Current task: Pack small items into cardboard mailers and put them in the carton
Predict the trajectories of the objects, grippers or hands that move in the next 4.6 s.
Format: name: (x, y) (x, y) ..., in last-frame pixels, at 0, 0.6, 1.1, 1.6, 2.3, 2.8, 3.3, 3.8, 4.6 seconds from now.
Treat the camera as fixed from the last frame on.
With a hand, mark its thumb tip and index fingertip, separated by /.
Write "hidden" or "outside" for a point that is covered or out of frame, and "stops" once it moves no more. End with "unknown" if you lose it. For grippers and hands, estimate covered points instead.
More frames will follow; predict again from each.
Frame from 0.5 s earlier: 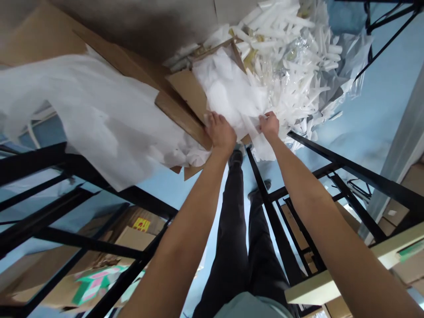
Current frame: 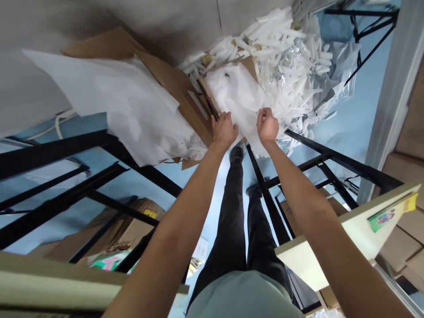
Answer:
white foam wrapping sheet: (241, 100) (287, 91) hidden outside (385, 291) (373, 276) (367, 268) (360, 261) (350, 266)
left hand: (240, 124)/(235, 111) (262, 118)/(259, 121) (316, 161)/(297, 153) outside/(380, 264) (357, 245)/(356, 226) (340, 264)/(340, 258) (340, 251)/(334, 253) (341, 244)/(348, 230) (340, 242)/(337, 242)

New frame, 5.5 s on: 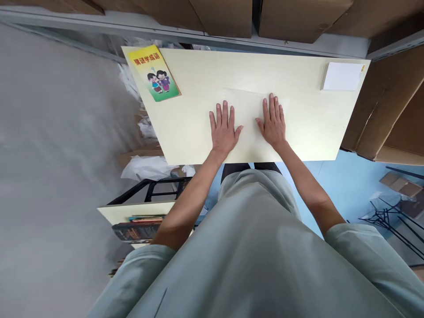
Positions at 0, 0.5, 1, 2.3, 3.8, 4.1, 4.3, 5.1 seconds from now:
white foam wrapping sheet: (250, 120) (249, 122) (257, 122) (257, 122) (266, 117) (264, 123) stops
small yellow and green children's book: (154, 73) (154, 73) (154, 74) (239, 120) (263, 122) (263, 126) (263, 126) (261, 129)
left hand: (246, 125)/(235, 107) (234, 140)/(233, 126) (149, 76)/(143, 86) (226, 121)/(224, 122) (271, 128)/(273, 124) (257, 124)/(252, 120) (259, 122)/(254, 121) (260, 129)/(259, 123)
right hand: (256, 117)/(263, 99) (245, 109)/(254, 86) (159, 95)/(160, 87) (249, 132)/(245, 125) (278, 131)/(272, 127) (279, 132)/(273, 127) (276, 131)/(273, 126) (270, 127)/(271, 126)

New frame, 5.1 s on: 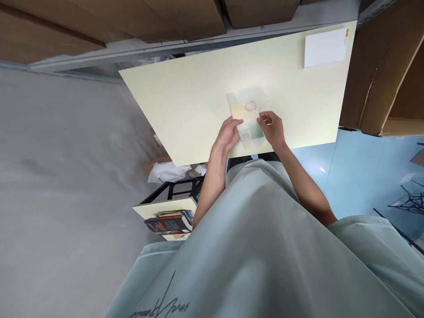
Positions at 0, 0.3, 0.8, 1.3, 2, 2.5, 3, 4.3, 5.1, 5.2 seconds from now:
white foam wrapping sheet: (247, 116) (229, 119) (194, 123) (155, 107) (134, 95) (142, 99) stops
small yellow and green children's book: (247, 121) (230, 125) (199, 130) (159, 114) (138, 100) (147, 106) stops
brown cardboard mailer box with white label: hidden hidden hidden hidden hidden (181, 277) (181, 277) (185, 281) (166, 270) (165, 271)
left hand: (244, 120)/(244, 115) (231, 126)/(231, 114) (194, 131)/(194, 119) (152, 114)/(152, 108) (129, 119)/(120, 111) (144, 224)/(136, 223) (187, 282)/(184, 278) (199, 287)/(203, 281) (178, 311)/(178, 294) (177, 313)/(177, 295)
right hand: (255, 117)/(257, 116) (236, 118)/(239, 124) (199, 123)/(206, 124) (152, 111)/(157, 109) (143, 106)/(148, 100) (128, 203)/(142, 188) (171, 274)/(176, 259) (201, 286)/(202, 284) outside/(133, 286) (140, 315)/(132, 280)

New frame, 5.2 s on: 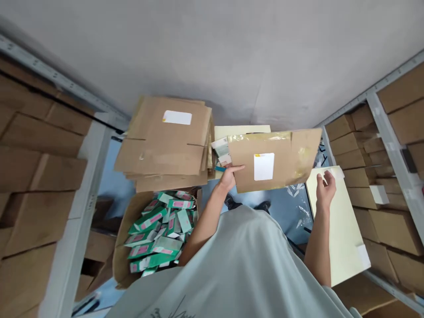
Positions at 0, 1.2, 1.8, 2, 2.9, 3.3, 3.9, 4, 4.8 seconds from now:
brown cardboard mailer box with white label: (273, 161) (352, 221) (357, 221) (358, 220) (346, 212) (342, 213) (333, 210) (333, 211) (333, 215)
left hand: (245, 164)/(246, 162) (361, 203)/(356, 201) (360, 200)/(359, 199) (363, 200)/(360, 200) (362, 207)/(356, 204) (356, 208)/(356, 202) (346, 203)/(344, 200) (346, 203)/(345, 200) (403, 201)/(407, 202)
right hand: (318, 174)/(322, 171) (366, 247)/(363, 244) (381, 245)/(373, 247) (381, 247)/(377, 246) (371, 231)/(359, 230) (364, 228)/(368, 233) (354, 227)/(355, 226) (354, 227)/(355, 227) (423, 205)/outside

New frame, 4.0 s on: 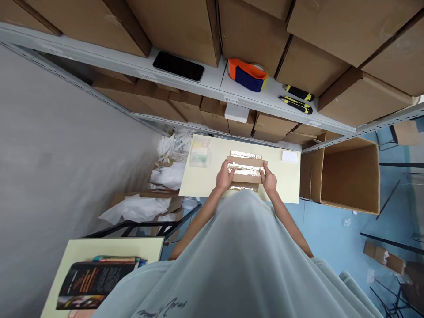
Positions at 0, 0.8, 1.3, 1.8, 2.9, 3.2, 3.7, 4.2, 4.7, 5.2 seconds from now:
orange and blue tape dispenser: (248, 75) (248, 75) (244, 73) (251, 153) (258, 178) (260, 179) (265, 189) (262, 174) (257, 174) (256, 174)
left hand: (234, 168)/(232, 164) (243, 115)/(245, 112) (236, 112)/(238, 110) (240, 166)/(241, 164) (258, 165)/(253, 165) (262, 166)/(257, 170) (251, 170)/(249, 174) (227, 167)/(226, 169) (228, 166)/(226, 169) (232, 168)/(230, 169)
right hand: (261, 170)/(264, 163) (251, 99)/(255, 86) (247, 85)/(251, 76) (245, 164)/(248, 161) (255, 189)/(257, 184) (258, 191)/(258, 186) (268, 199)/(266, 195) (260, 177)/(270, 180) (251, 176)/(266, 178) (249, 175)/(264, 177)

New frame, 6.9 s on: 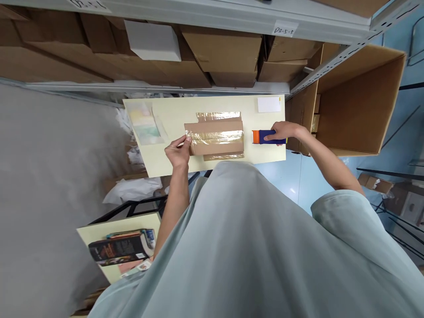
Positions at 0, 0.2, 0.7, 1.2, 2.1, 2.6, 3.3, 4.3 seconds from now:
brown cardboard mailer box with white label: (215, 138) (216, 137) (203, 135) (176, 151) (193, 141) (198, 135) (193, 115) (195, 128)
orange and blue tape dispenser: (268, 137) (257, 138) (248, 123) outside outside stops
left hand: (189, 138)/(186, 135) (190, 138)/(187, 135) (174, 138)/(168, 133) (126, 13)/outside (186, 147)/(181, 141) (186, 133)/(183, 134) (178, 145)/(173, 138) (174, 129)/(174, 123)
right hand: (264, 142)/(275, 144) (255, 142)/(263, 141) (249, 128)/(257, 130) outside (217, 135)/(228, 120) (216, 131)/(228, 119) (238, 139)/(241, 135) (235, 128)/(239, 122)

